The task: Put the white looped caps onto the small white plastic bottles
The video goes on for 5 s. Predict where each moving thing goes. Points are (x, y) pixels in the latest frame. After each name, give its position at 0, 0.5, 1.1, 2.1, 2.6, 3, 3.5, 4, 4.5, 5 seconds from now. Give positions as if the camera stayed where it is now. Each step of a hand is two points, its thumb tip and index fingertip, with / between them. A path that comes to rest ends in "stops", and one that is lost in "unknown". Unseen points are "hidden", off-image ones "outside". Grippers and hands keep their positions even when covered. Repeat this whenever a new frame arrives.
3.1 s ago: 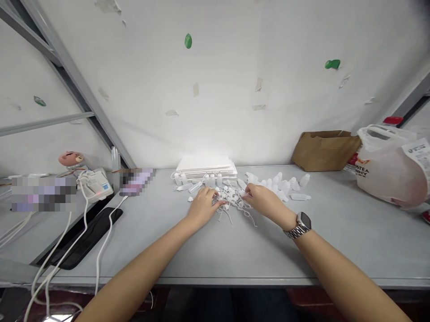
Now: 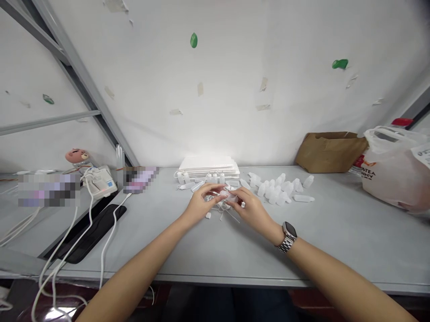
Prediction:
white looped cap: (222, 191) (205, 186) (209, 194) (213, 188) (220, 191) (220, 190) (219, 192) (216, 191) (217, 194) (214, 189)
left hand: (225, 195)/(227, 188) (210, 183)/(212, 183) (212, 196)/(212, 199) (212, 184)/(212, 186) (220, 191)/(217, 188) (219, 191)/(219, 183) (221, 191)/(223, 189) (217, 188)/(217, 185) (219, 191)/(219, 189) (214, 184)/(220, 189)
right hand: (229, 201)/(226, 195) (229, 197)/(228, 196) (229, 198)/(227, 195) (225, 203)/(225, 201) (228, 203)/(224, 198) (224, 200)/(229, 209) (226, 202)/(228, 212) (225, 199)/(228, 208) (222, 205)/(224, 211) (229, 194)/(231, 198)

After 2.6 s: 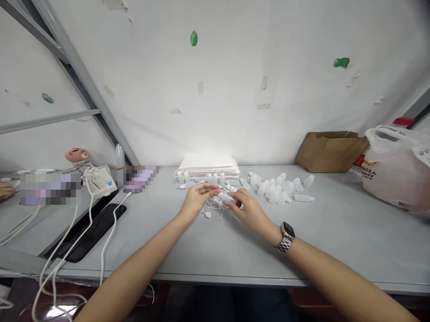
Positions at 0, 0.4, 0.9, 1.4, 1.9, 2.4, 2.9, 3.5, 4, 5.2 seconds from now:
small white plastic bottle: (228, 196) (226, 196) (224, 200) (222, 196) (222, 199) (232, 188) (240, 188) (227, 193) stops
left hand: (220, 191)/(217, 188) (220, 190)/(219, 183) (221, 190)/(223, 188) (217, 187)/(218, 185) (220, 190)/(220, 188) (214, 183)/(221, 189) (213, 189)/(215, 186) stops
right hand: (228, 202)/(225, 198) (224, 200)/(229, 209) (227, 202)/(228, 211) (226, 198)/(228, 208) (222, 204)/(224, 211) (229, 193)/(232, 197) (237, 186)/(236, 192) (231, 198)/(229, 196) stops

